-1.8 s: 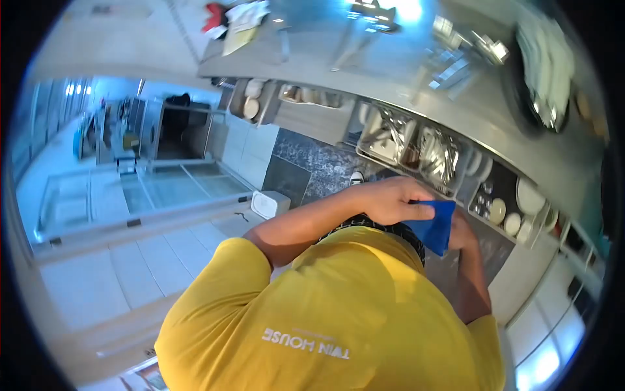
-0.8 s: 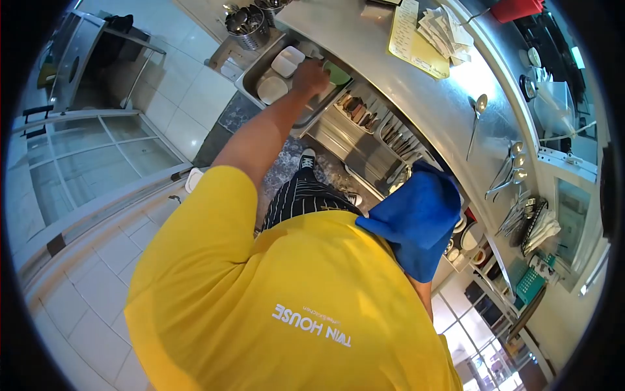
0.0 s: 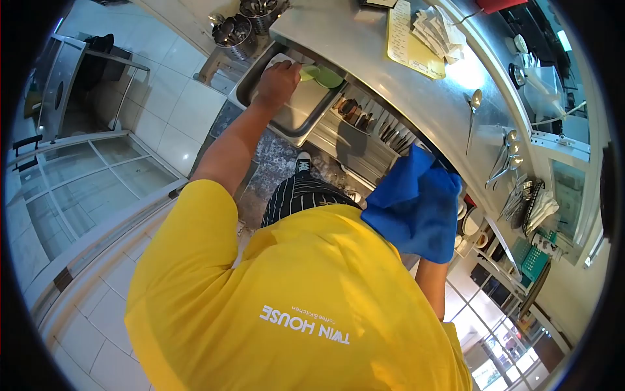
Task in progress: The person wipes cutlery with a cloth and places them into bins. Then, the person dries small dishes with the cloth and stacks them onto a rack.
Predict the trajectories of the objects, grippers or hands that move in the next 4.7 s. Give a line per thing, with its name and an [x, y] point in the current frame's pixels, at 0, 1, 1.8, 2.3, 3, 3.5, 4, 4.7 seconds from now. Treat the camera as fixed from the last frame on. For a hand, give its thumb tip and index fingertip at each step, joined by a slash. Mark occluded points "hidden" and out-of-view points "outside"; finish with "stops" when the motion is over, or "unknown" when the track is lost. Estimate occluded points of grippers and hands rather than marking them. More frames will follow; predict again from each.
blue cloth: [415, 205] [392, 184] [416, 202] [431, 202] [460, 219] [445, 233] [474, 266] [474, 294]
small green dish: [309, 72] [356, 155] [409, 161] [427, 163] [453, 175] [472, 217] [481, 239] [479, 278]
left hand: [296, 72]/[296, 69] [343, 138]/[339, 136] [390, 171]/[405, 153] [399, 177]/[409, 169] [442, 190]/[467, 174] [417, 206]/[417, 196] [435, 225]/[435, 221] [483, 278]/[483, 273]
right hand: [410, 193]/[421, 168] [374, 175]/[378, 152] [395, 186]/[430, 162] [410, 189]/[445, 153] [451, 190]/[481, 163] [443, 220]/[455, 194] [471, 253]/[489, 246] [472, 286]/[488, 282]

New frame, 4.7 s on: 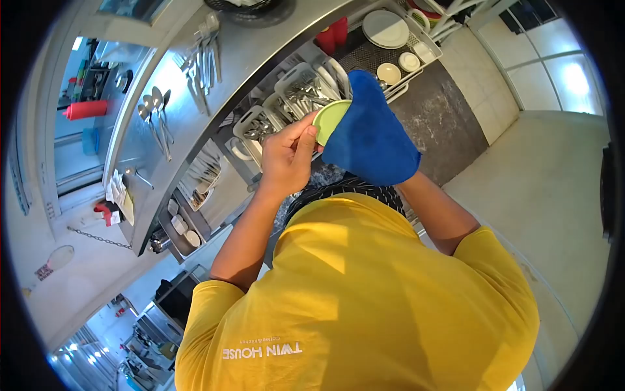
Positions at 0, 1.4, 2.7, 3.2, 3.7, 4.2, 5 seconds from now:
blue cloth: [369, 139] [448, 167] [219, 240] [217, 248] [204, 259] [200, 252] [178, 263]
small green dish: [333, 121] [390, 72] hidden hidden hidden hidden hidden
small green dish: [180, 203] [180, 203] [180, 203] [178, 200] [179, 213] [175, 226] [176, 262]
left hand: [315, 127]/[321, 112] [386, 58]/[384, 58] [183, 203]/[184, 204] [175, 207]/[174, 206] [178, 219]/[175, 216] [174, 234]/[175, 234] [165, 261]/[174, 252]
right hand: [336, 148]/[341, 102] [435, 153]/[442, 144] [213, 240]/[214, 223] [208, 246]/[208, 229] [190, 248]/[192, 244] [183, 236]/[186, 235] [168, 264]/[160, 256]

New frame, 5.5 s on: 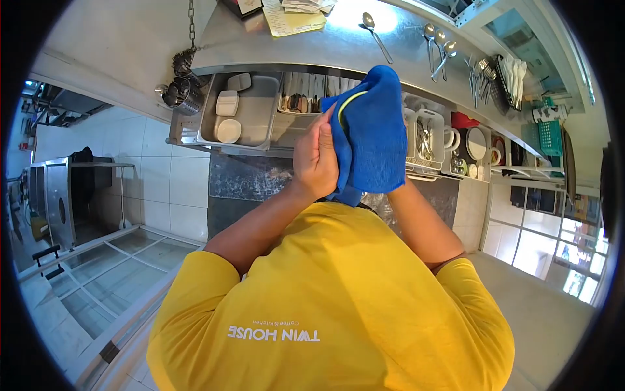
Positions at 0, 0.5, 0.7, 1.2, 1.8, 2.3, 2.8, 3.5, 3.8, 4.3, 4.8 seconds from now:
blue cloth: [369, 135] [371, 136] [364, 134] [384, 136] [430, 148] [477, 178] [498, 211] [498, 244] [511, 207] [446, 165] [402, 160]
small green dish: [349, 106] [345, 99] [349, 95] [367, 89] [428, 108] [470, 154] [494, 180] [466, 168] stops
left hand: [324, 125]/[334, 107] [308, 103]/[327, 88] [323, 102]/[332, 89] [336, 89]/[345, 79] [374, 126]/[373, 116] [478, 148]/[483, 140] [499, 168]/[497, 167] [469, 163]/[467, 161] [467, 178]/[466, 177] [266, 108]/[265, 109] [249, 68]/[239, 57]
right hand: [347, 130]/[352, 105] [334, 133]/[346, 99] [342, 121]/[351, 100] [337, 125]/[353, 94] [421, 127]/[432, 117] [466, 167]/[474, 151] [491, 207]/[501, 198] [499, 236]/[495, 236] [499, 204]/[501, 196] [443, 176]/[442, 149] [390, 159]/[400, 138]

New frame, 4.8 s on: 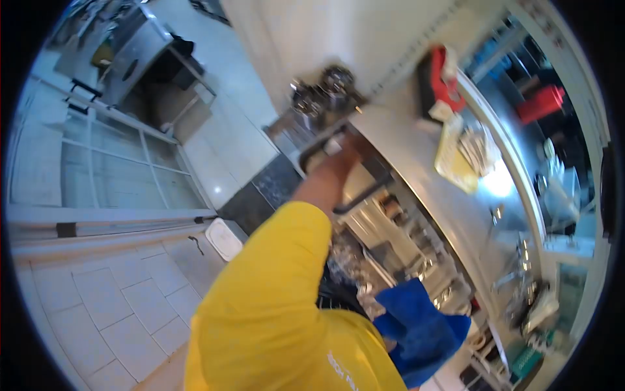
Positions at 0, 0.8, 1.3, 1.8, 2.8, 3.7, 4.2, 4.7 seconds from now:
blue cloth: [420, 327] [409, 304] [404, 305] [389, 326] [381, 322] [424, 339] [432, 338] [411, 348]
white divided sauce dish: hidden hidden [357, 155] [399, 279] [394, 295] [438, 292] [441, 291] [424, 312]
left hand: [380, 140]/[381, 122] [381, 163]/[385, 142] [364, 167]/[352, 140] [376, 286]/[413, 262] [360, 330]/[382, 301] [430, 319]/[429, 312] [429, 317]/[434, 309] [404, 343]/[401, 334]
right hand: [414, 324]/[433, 309] [400, 286]/[416, 271] [392, 283]/[407, 263] [388, 291]/[415, 261] [399, 299]/[419, 274] [427, 319]/[448, 307] [426, 331]/[444, 318] [427, 326]/[425, 316]

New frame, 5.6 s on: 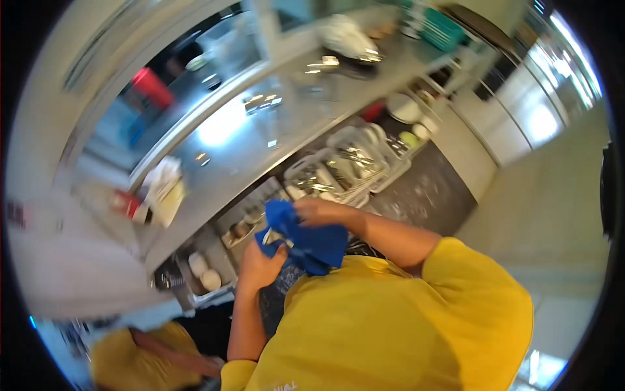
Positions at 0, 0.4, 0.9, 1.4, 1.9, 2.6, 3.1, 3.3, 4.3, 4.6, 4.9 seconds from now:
blue cloth: [305, 239] [363, 180] [408, 154] [419, 137] [413, 138] [400, 146] [404, 156] [406, 152] [440, 135] [416, 152] [396, 199]
white divided sauce dish: [275, 238] [333, 168] [388, 139] [408, 118] [428, 126] [428, 120] [426, 122] [425, 118] [421, 129] stops
left hand: [285, 245]/[282, 236] [343, 176]/[345, 173] [389, 140]/[389, 138] [407, 119]/[407, 120] [411, 133]/[408, 136] [399, 143]/[392, 145] [403, 153]/[397, 157] [405, 149]/[399, 152] [417, 104]/[420, 108] [392, 105]/[390, 106] [374, 127]/[352, 110]
right hand: [290, 227]/[290, 220] [358, 169]/[356, 168] [432, 148]/[419, 144] [423, 115]/[421, 123] [429, 125]/[431, 133] [430, 122]/[430, 123] [425, 121]/[425, 123] [422, 120]/[423, 120] [439, 122]/[422, 129] [409, 146]/[390, 150] [398, 200]/[377, 195]

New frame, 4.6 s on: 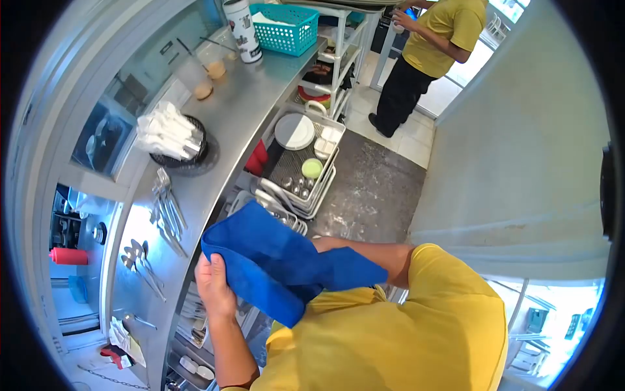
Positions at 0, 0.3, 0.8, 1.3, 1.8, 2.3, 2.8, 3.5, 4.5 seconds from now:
blue cloth: [281, 262] [284, 314] [303, 287] [274, 320] [204, 369] [202, 380] [222, 377] [205, 375] [205, 381]
left hand: [211, 253]/[219, 239] [188, 336]/[165, 320] unknown
right hand: [277, 248]/[264, 250] [281, 322]/[267, 311] [303, 305]/[292, 277] [254, 325]/[239, 294] [197, 372]/[188, 355] [191, 381]/[185, 365] [211, 375]/[207, 361] [195, 376]/[193, 359] [197, 382]/[185, 370]

